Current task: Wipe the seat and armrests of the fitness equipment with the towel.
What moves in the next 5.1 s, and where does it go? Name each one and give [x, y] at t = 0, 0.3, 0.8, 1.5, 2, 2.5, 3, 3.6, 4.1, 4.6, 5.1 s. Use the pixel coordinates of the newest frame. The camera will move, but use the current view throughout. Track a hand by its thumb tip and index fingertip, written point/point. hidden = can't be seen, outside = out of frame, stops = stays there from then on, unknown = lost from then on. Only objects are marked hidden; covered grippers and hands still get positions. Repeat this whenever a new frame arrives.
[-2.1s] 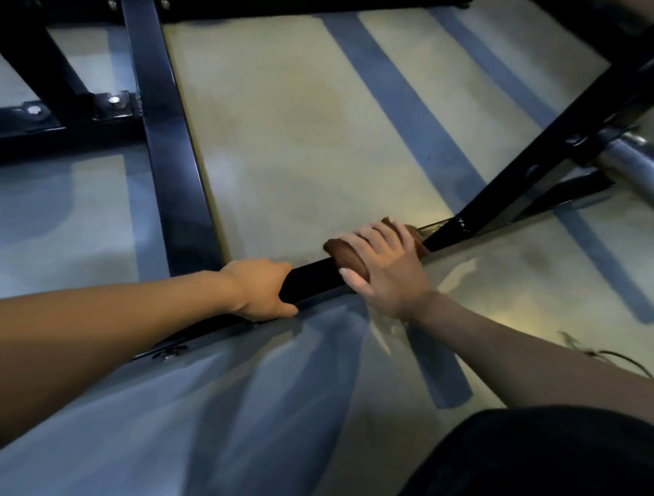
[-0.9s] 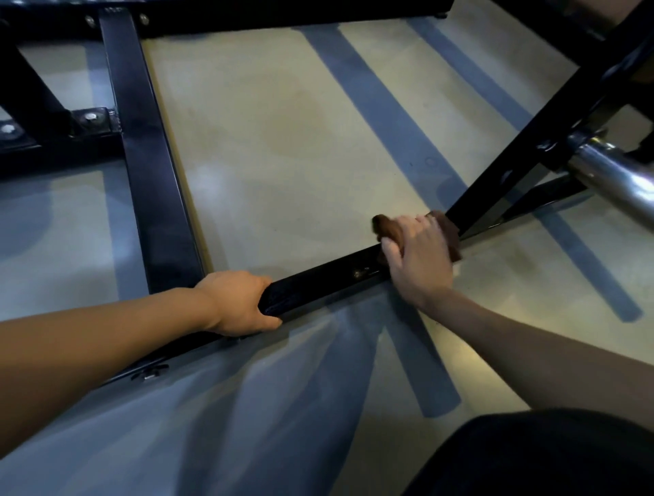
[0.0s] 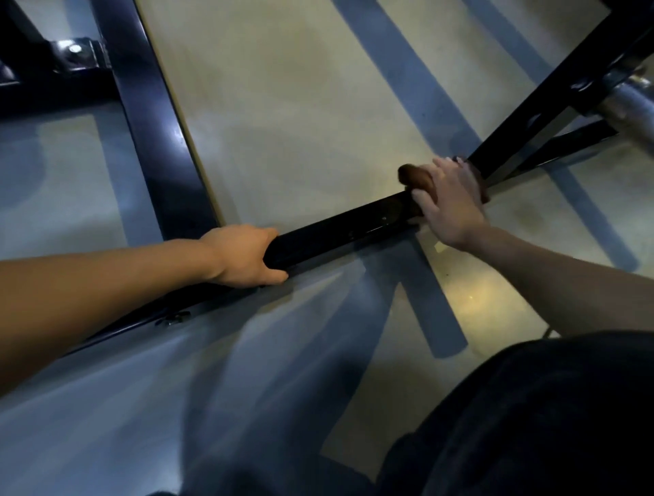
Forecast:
brown towel: [437, 179] [367, 208] [349, 215] [304, 230] [250, 256] [199, 262] [174, 269] [26, 325] outside outside outside
left hand: [289, 275]/[273, 253] [289, 272]/[269, 252] [285, 278]/[267, 254] [236, 301]/[193, 207] [181, 318]/[137, 299] [144, 335]/[115, 297] [91, 352]/[52, 321] outside outside outside outside
right hand: [412, 194]/[417, 176] [348, 235]/[343, 204] [327, 240]/[322, 209] [268, 248]/[285, 229] [201, 263]/[222, 235] [148, 282]/[171, 240] [125, 297]/[138, 258] outside outside outside outside

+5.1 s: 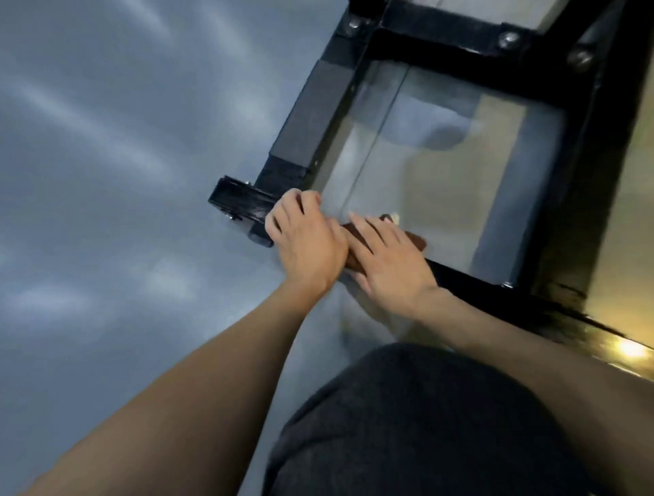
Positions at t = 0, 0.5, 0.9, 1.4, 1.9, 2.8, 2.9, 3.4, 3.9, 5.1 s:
brown towel: [378, 239] [646, 358] [593, 333] outside outside outside outside outside outside outside
left hand: [323, 224]/[316, 208] [490, 256]/[459, 269] [489, 266]/[472, 291] [638, 284]/[589, 267] outside outside outside outside outside outside
right hand: [358, 270]/[350, 224] [595, 367]/[625, 324] [536, 342]/[563, 304] outside outside outside outside outside outside outside

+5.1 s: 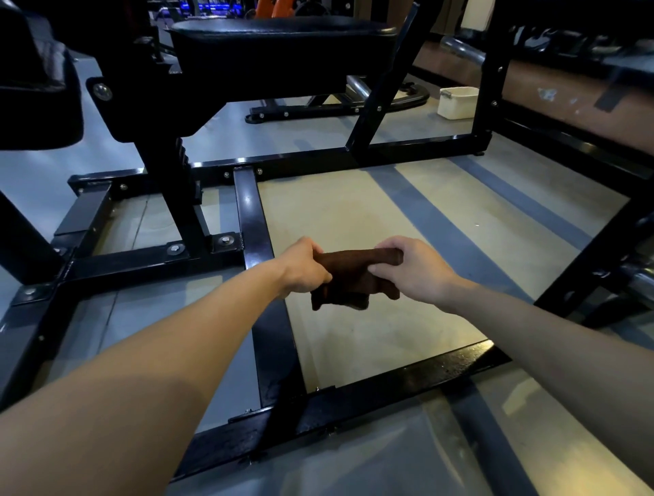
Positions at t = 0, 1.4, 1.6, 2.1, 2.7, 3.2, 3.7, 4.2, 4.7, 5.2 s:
brown towel: [353, 276] [351, 260] [364, 274] [411, 325] [461, 326] [525, 312] [570, 345] [569, 297] [549, 321] [565, 310]
left hand: [329, 276]/[324, 257] [343, 236]/[342, 246] [348, 243]/[352, 249] [400, 269]/[402, 286] [446, 292]/[452, 313] [506, 291]/[518, 297] [502, 305]/[500, 311] [493, 387]/[476, 359] [491, 379]/[474, 353] [491, 379]/[474, 354]
right hand: [373, 264]/[373, 256] [368, 245]/[370, 244] [364, 253]/[370, 235] [413, 274]/[412, 279] [452, 292]/[461, 327] [525, 302]/[518, 304] [567, 346]/[568, 319] [565, 311]/[574, 283] [557, 331]/[559, 308] [573, 320]/[580, 297]

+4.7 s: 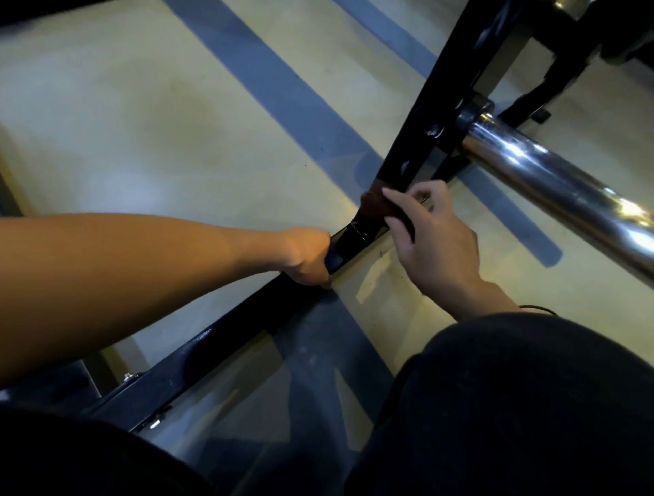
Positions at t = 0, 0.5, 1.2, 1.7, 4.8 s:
brown towel: [385, 207] [400, 190] [405, 193] [385, 186] [402, 141]
left hand: [337, 283]/[322, 254] [337, 284]/[322, 255] [336, 283]/[320, 256] [337, 284]/[316, 257] [338, 268]/[322, 248]
right hand: [393, 218]/[396, 187] [407, 201]/[415, 169] [413, 202]/[422, 170] [384, 197]/[396, 168] [409, 152]/[418, 123]

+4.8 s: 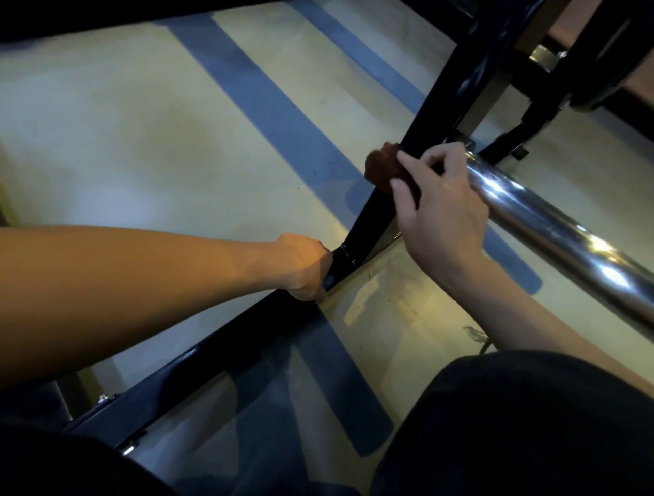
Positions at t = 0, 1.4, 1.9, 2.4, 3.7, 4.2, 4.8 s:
brown towel: [391, 172] [408, 150] [385, 169] [390, 196] [424, 125] [395, 178] [366, 232]
right hand: [397, 182]/[406, 156] [420, 162]/[433, 130] [393, 180]/[402, 150] [398, 204]/[405, 178] [434, 140]/[455, 108] unknown

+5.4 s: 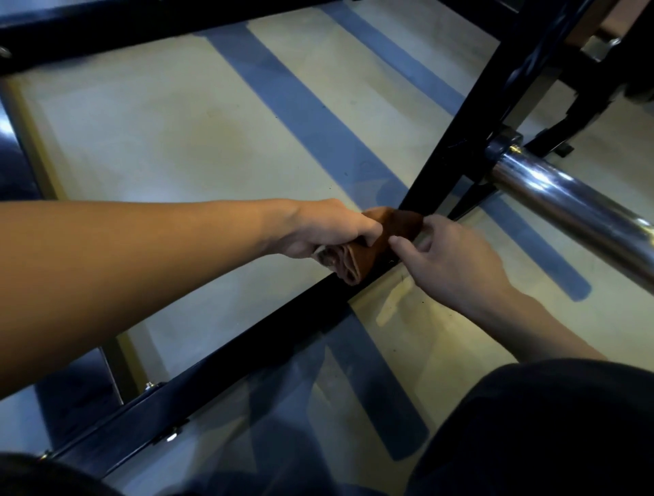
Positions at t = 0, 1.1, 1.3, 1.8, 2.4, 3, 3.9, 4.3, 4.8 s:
brown towel: [374, 240] [375, 228] [375, 223] [399, 230] [409, 225] [411, 185] [419, 183] [419, 183] [406, 182]
left hand: [372, 242]/[365, 250] [357, 220]/[380, 210] [373, 205]/[386, 216] [391, 198]/[394, 213] [353, 293]/[342, 288] [360, 300]/[345, 271] [362, 300]/[349, 270] [356, 297]/[348, 266] [353, 297]/[344, 264]
right hand: [394, 234]/[414, 227] [367, 244]/[368, 213] [373, 236]/[374, 211] [393, 219]/[396, 195] [431, 261]/[406, 216] [438, 201]/[411, 169] [424, 216]/[428, 175] [425, 215]/[430, 174] [409, 218]/[409, 175]

